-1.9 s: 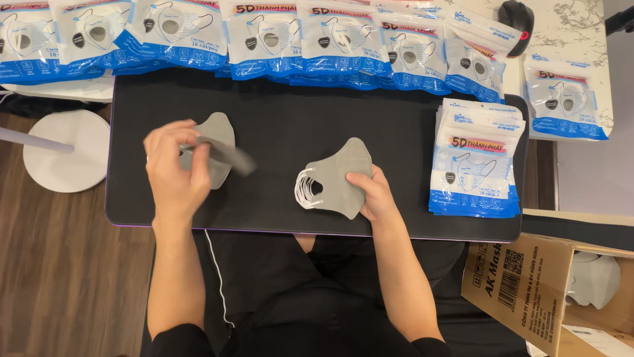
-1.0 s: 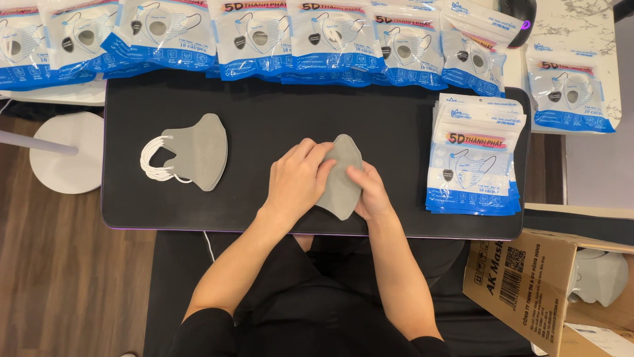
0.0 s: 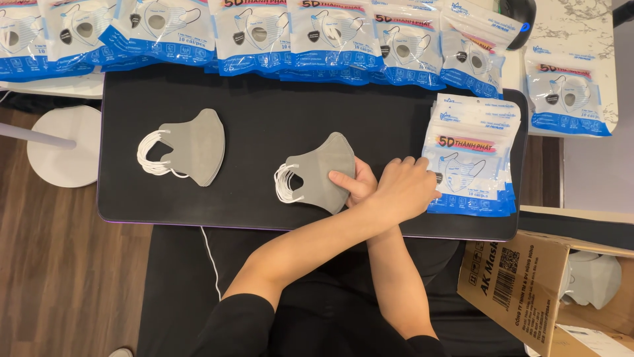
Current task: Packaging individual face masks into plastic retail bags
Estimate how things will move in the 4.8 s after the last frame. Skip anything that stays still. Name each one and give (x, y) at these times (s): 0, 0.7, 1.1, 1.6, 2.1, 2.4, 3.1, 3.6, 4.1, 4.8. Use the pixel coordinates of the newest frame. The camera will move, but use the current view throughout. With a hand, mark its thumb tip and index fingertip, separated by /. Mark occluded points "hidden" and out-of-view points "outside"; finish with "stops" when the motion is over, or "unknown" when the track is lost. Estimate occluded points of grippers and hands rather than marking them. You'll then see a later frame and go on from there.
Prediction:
stack of gray face masks: (321, 176) (351, 173) (335, 191) (327, 209) (328, 212) (330, 236) (341, 228) hidden hidden hidden
blue and white plastic mask bag: (469, 159) (304, 170) (273, 175) (265, 184) (265, 188) (261, 176) (289, 190) (313, 197) (325, 198) (311, 197)
left hand: (435, 193)/(423, 185) (280, 140)/(288, 139) (333, 206)/(319, 171) (304, 207)/(309, 202) (301, 206)/(304, 204) (286, 200)/(303, 202) (319, 226)/(341, 216) (329, 249)/(341, 244) (330, 258)/(338, 240) (328, 253)/(336, 232)
right hand: (330, 171)/(332, 161) (322, 178)/(326, 177) (318, 199)/(325, 204) (315, 215)/(320, 202) (320, 219)/(321, 216) (332, 245)/(331, 235) (312, 227)/(327, 207) (316, 222)/(326, 204) (342, 201)/(344, 192) (330, 214)/(328, 202)

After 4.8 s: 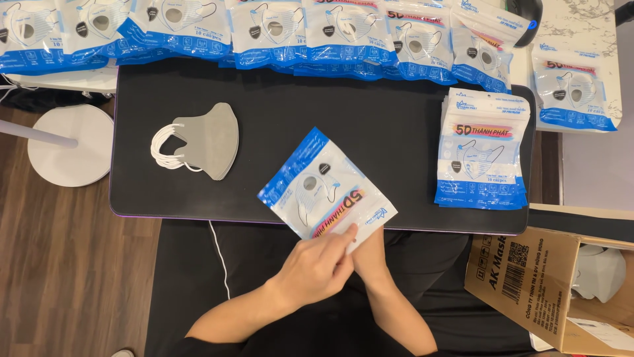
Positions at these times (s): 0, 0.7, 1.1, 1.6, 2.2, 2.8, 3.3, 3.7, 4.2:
blue and white plastic mask bag: (328, 191) (339, 195) (331, 252) (330, 229) (327, 234) (329, 237) (328, 238) (331, 237) (334, 239)
left hand: (344, 248)/(353, 227) (327, 233)/(327, 218) (296, 248)/(296, 237) (291, 228)/(291, 226) (293, 236)/(297, 233) (294, 238)/(299, 235) (305, 241)/(310, 239) (316, 244)/(318, 245) (323, 246)/(325, 246)
right hand: (344, 210)/(341, 198) (353, 227)/(346, 208) (385, 247)/(376, 246) (377, 239)/(395, 230) (361, 239)/(363, 237) (357, 239)/(358, 240) (350, 241)/(353, 242) (351, 235)/(348, 244) (342, 238)/(344, 247)

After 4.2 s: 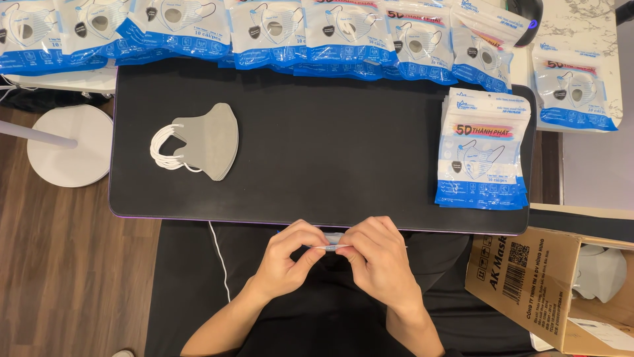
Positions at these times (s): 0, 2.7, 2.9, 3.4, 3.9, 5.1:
blue and white plastic mask bag: (333, 242) (48, 20) stops
right hand: (341, 240)/(343, 248) (364, 178)/(368, 168) (352, 173)/(350, 163) (339, 167)/(338, 145) (339, 171)/(344, 171) (336, 171)/(345, 178)

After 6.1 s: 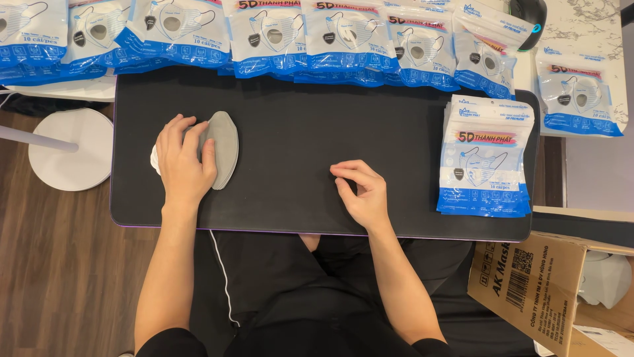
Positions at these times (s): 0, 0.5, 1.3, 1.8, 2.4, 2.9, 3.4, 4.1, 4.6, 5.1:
gray face mask: (220, 148) (219, 149) (324, 177) (342, 174) (345, 170) (342, 173) (348, 174) (345, 174) hidden hidden
gray face mask: hidden hidden (219, 149) (219, 149) (219, 149) (219, 149) (222, 149) (295, 178) (349, 176) (348, 177)
left hand: (210, 138)/(205, 126) (209, 138)/(201, 124) (303, 171)/(305, 164) (295, 162)/(294, 135) (199, 141)/(200, 126) (209, 141)/(200, 123) (209, 142)/(198, 134) (271, 169)/(258, 149) (338, 163)/(338, 149) (335, 165)/(335, 151)
right hand: (336, 178)/(331, 170) (332, 178)/(335, 151) (379, 173)/(340, 149) (346, 171)/(334, 153) (348, 171)/(337, 143) (350, 181)/(338, 137) (365, 173)/(340, 137) (365, 162)/(340, 141) (362, 165)/(339, 149) (344, 174)/(339, 157)

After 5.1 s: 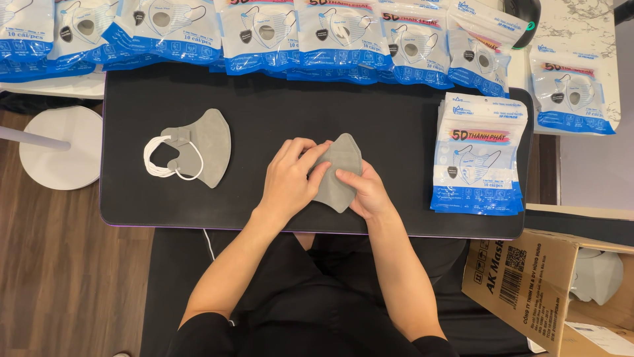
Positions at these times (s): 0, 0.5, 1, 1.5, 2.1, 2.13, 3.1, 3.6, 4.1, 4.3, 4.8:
gray face mask: (203, 147) (203, 147) (203, 147) (203, 147) (203, 147) (203, 147) (203, 147) (205, 143) (194, 155) (214, 190) (332, 175)
left hand: (327, 161)/(327, 147) (283, 146)/(276, 129) (197, 132)/(185, 114) (203, 133)/(192, 121) (210, 134)/(196, 124) (210, 134)/(197, 124) (206, 133)/(196, 121) (206, 136)/(202, 136) (200, 146)/(193, 148) (222, 176)/(225, 176) (326, 155)/(328, 145)

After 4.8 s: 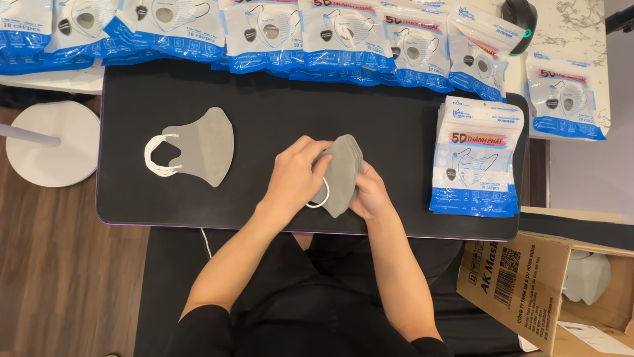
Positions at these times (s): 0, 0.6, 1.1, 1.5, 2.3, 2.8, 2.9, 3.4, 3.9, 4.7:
gray face mask: (205, 147) (205, 147) (205, 147) (205, 147) (205, 147) (206, 145) (204, 143) (288, 184) (342, 173) (336, 173)
left hand: (329, 156)/(331, 145) (331, 155)/(331, 146) (273, 158)/(293, 145) (312, 173)/(317, 157) (198, 132)/(190, 119) (191, 128)/(187, 132) (187, 124)/(185, 125) (282, 169)/(284, 142) (330, 156)/(328, 145) (213, 133)/(200, 114)
right hand: (345, 172)/(337, 161) (338, 172)/(334, 157) (339, 167)/(333, 148) (340, 167)/(333, 147) (339, 169)/(332, 149) (338, 171)/(332, 147) (338, 171)/(332, 148) (340, 171)/(334, 150) (358, 152)/(334, 145) (338, 171)/(333, 147)

